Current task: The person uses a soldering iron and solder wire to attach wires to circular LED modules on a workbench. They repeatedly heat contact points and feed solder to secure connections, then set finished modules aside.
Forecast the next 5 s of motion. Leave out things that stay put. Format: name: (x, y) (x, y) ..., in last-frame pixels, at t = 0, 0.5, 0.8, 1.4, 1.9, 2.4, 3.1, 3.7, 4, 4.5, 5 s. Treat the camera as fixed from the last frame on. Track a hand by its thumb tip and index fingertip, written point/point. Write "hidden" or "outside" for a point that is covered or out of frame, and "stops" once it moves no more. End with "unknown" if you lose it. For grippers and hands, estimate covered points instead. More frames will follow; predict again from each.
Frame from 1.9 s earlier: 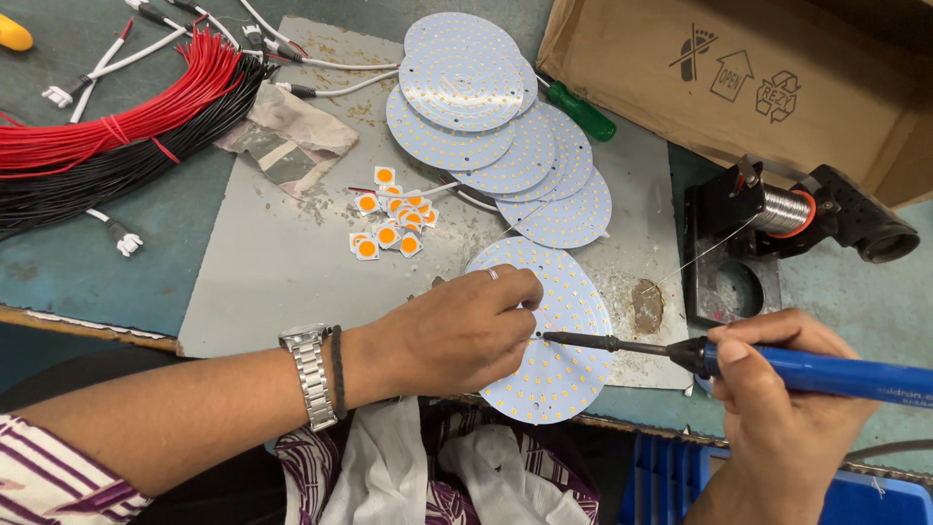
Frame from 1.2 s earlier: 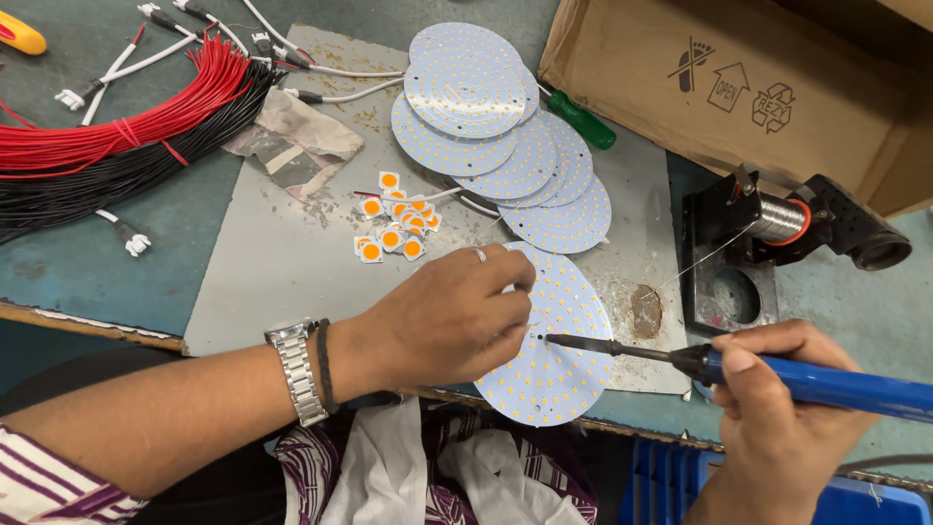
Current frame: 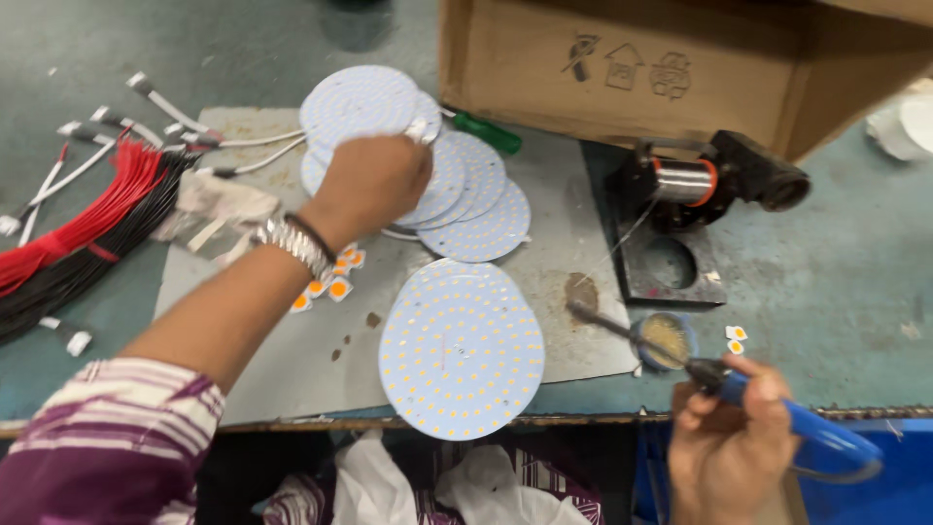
blue soldering iron: (744, 391) (590, 492) (580, 488) (414, 401) (443, 368) (413, 469) (566, 487) (560, 466) (575, 470) (580, 484) (583, 493)
piece of solder wire: (354, 206) (363, 184) (369, 171) stops
flat metal file: hidden hidden hidden hidden hidden hidden outside outside (748, 520) outside (651, 459)
left hand: (427, 166)/(415, 170) (454, 227)/(451, 196) outside (423, 419)/(462, 423) (441, 342)/(466, 409) (416, 497)/(436, 506) (610, 505)/(589, 501) (603, 471)/(577, 475) (618, 494)/(587, 493) (625, 502)/(612, 475) (616, 489)/(606, 473)
right hand: (773, 388)/(733, 373) (556, 494)/(575, 479) (543, 478)/(558, 467) (477, 506)/(529, 459) (578, 482)/(567, 476) (846, 327)/(780, 306) outside/(744, 515) outside outside outside outside

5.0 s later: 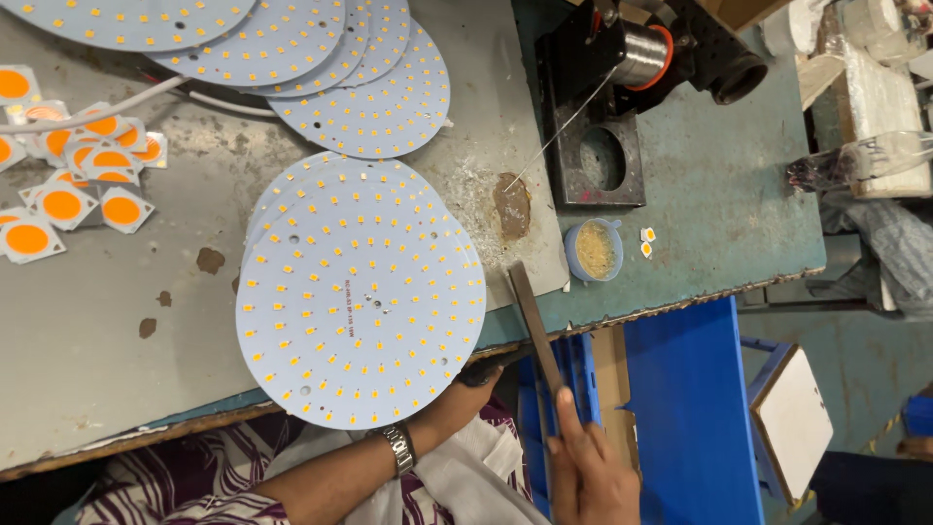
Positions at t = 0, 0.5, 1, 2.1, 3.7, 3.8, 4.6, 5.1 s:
blue soldering iron: (472, 375) (464, 372) (451, 359) (413, 364) hidden (506, 341) (719, 219) (705, 245)
piece of solder wire: outside outside outside outside outside outside outside (236, 6)
flat metal file: (539, 343) (513, 322) (493, 316) (470, 354) hidden hidden hidden hidden
left hand: (502, 367)/(492, 353) (495, 362)/(479, 361) (482, 349)/(466, 368) (449, 359)/(437, 351) unknown
right hand: (558, 444)/(567, 396) (543, 433)/(548, 382) (523, 432)/(530, 378) (503, 443)/(495, 380) (487, 276)/(484, 263) (463, 259)/(452, 247) (742, 234)/(719, 209) (733, 261)/(691, 248)

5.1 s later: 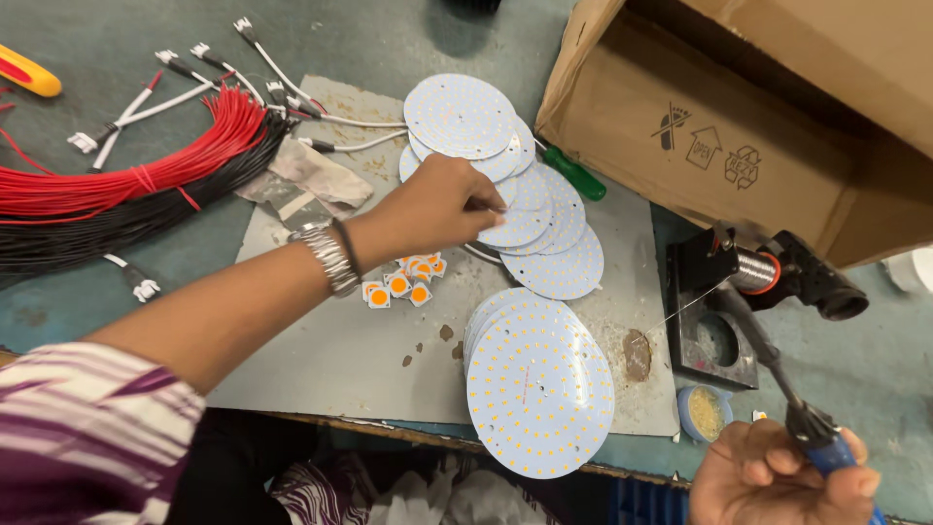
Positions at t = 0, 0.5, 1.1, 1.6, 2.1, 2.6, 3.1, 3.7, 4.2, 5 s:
blue soldering iron: (831, 455) (794, 473) (745, 425) (737, 408) (735, 409) (753, 428) (747, 428) (748, 430) (804, 450) (875, 456)
piece of solder wire: (496, 211) (510, 376) (505, 365) (504, 362) (504, 363) (505, 332) (503, 328) (505, 328) (482, 338) (495, 354)
round white LED board: (541, 388) (541, 388) (541, 388) (541, 388) (541, 388) (541, 388) (541, 388) (541, 388) (538, 386) (530, 127)
left hand: (499, 221)/(499, 212) (488, 413)/(483, 403) (503, 405)/(485, 398) (511, 401)/(487, 396) (512, 399)/(492, 389) (516, 417)/(495, 406) (519, 421)/(493, 408) (520, 421)/(496, 407) (476, 359)/(470, 365) (447, 105)/(453, 114)
right hand: (866, 481)/(816, 453) (844, 506)/(793, 470) (763, 408)/(749, 419) (752, 392)/(742, 395) (748, 387)/(739, 390) (771, 409)/(760, 414) (758, 406)/(753, 403) (759, 405)/(753, 404) (842, 451)/(821, 459) (918, 485)/(873, 464)

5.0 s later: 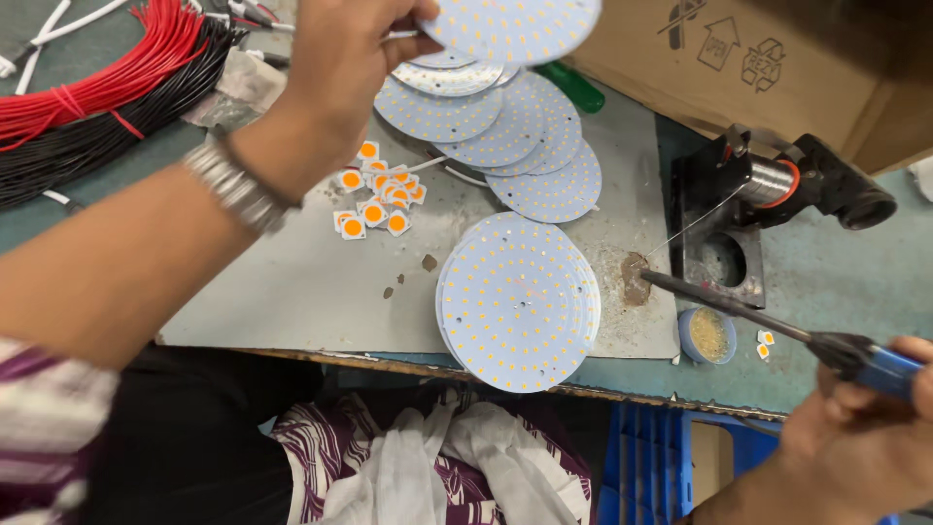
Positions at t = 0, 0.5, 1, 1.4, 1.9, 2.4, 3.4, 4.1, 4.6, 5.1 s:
blue soldering iron: (889, 370) (749, 342) (734, 343) (732, 346) (733, 356) (718, 350) (839, 377) (831, 384) (745, 359) (724, 341)
piece of solder wire: (483, 282) (491, 293) (534, 218) (540, 216) (536, 220) (539, 218) (479, 267) (512, 252) (532, 242) (528, 241)
round white LED board: (510, 15) (450, 46) stops
round white LED board: (519, 305) (519, 305) (519, 305) (519, 305) (519, 305) (519, 305) (554, 311) (476, 37) (460, 57) (460, 57)
left hand: outside/(421, 10) (481, 318)/(477, 304) (498, 335)/(491, 320) (506, 331)/(496, 318) (494, 334)/(487, 318) (500, 328)/(492, 318) (482, 294)/(475, 295) (446, 28)/(440, 36) (508, 328)/(505, 320) (513, 314)/(515, 305)
right hand: outside/(886, 378) (778, 338)/(760, 340) (750, 332)/(741, 338) (750, 332)/(743, 337) (762, 340)/(751, 343) (734, 336)/(731, 339) (881, 383)/(845, 384) (870, 393)/(842, 396) (768, 351)/(753, 359) (737, 328)/(731, 332)

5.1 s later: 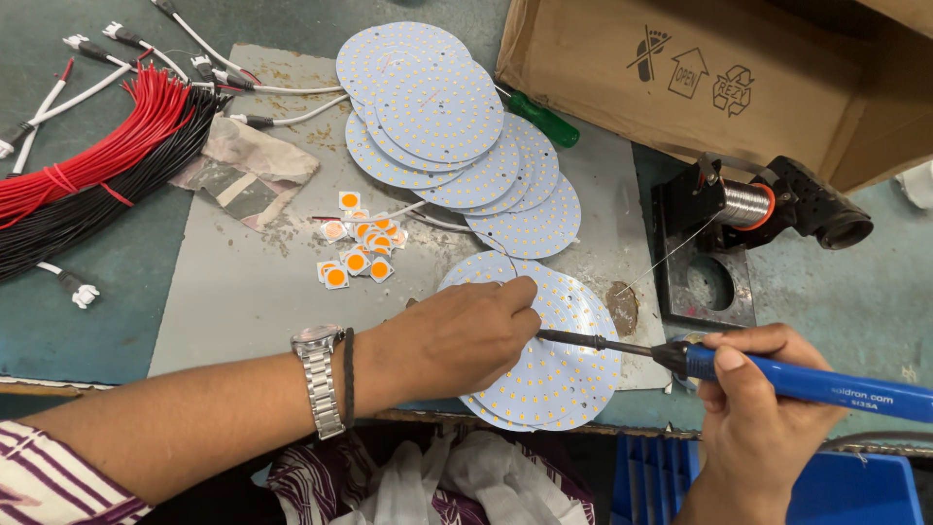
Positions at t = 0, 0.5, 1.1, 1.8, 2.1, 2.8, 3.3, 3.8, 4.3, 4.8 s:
blue soldering iron: (716, 365) (718, 375) (708, 383) (709, 425) (592, 422) (535, 157) (616, 351) (814, 393) (787, 411) (761, 394)
piece of solder wire: (515, 274) (513, 269) (515, 280) hidden hidden (410, 305) (522, 369) (532, 362) (550, 353) (550, 350)
round white LED board: (544, 349) (544, 349) (544, 349) (544, 349) (538, 351) (495, 134) (497, 157) stops
left hand: (505, 347)/(505, 338) (508, 344)/(503, 337) (506, 351)/(500, 345) (442, 316)/(437, 302) (399, 262)/(395, 245) (397, 314)/(398, 306) (495, 375)/(495, 378) (505, 383)/(501, 374) (519, 381)/(514, 367) (523, 384)/(518, 366)
right hand: (727, 351)/(723, 355) (731, 364)/(727, 363) (718, 368)/(717, 368) (667, 417)/(674, 378) (555, 433)/(575, 435) (517, 177)/(523, 165) (548, 379)/(594, 373) (817, 452)/(831, 383) (804, 392)/(787, 402) (767, 374)/(759, 385)

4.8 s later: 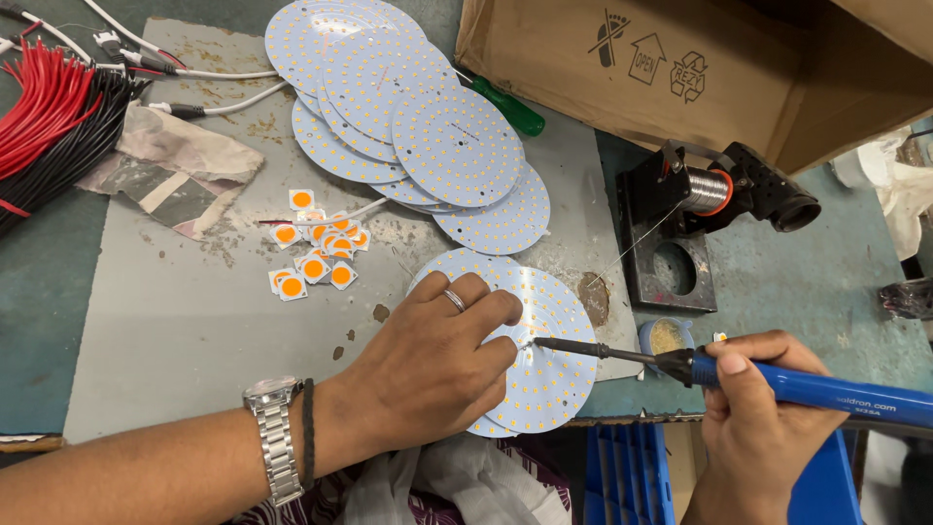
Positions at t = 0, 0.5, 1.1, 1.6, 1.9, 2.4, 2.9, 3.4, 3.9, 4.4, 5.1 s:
blue soldering iron: (720, 372) (745, 384) (712, 385) (760, 398) (765, 400) (745, 393) (753, 392) (729, 380) (684, 369) (643, 334) (669, 340)
piece of solder wire: (522, 346) (521, 348) (517, 352) (514, 334) (452, 310) (438, 264) (463, 297) (477, 246) (473, 281) (469, 327) (467, 334)
round white LED board: (525, 349) (525, 349) (525, 349) (525, 349) (525, 349) (502, 316) (504, 325) (485, 310) (432, 129) stops
left hand: (497, 382)/(490, 364) (494, 372)/(488, 361) (490, 378)/(483, 364) (496, 331)/(491, 318) (438, 311)/(431, 300) (425, 258)/(415, 264) (444, 288)/(428, 283) (470, 237)/(468, 235) (394, 154)/(388, 150) (451, 344)/(435, 343) (450, 355)/(440, 348)
right hand: (726, 353)/(718, 364) (755, 366)/(751, 373) (717, 369)/(713, 376) (787, 377)/(820, 387) (795, 391)/(776, 399) (772, 387)/(753, 399) (772, 382)/(759, 390) (758, 371)/(741, 385) (705, 358)/(696, 365) (646, 320)/(644, 324) (672, 322)/(667, 331)

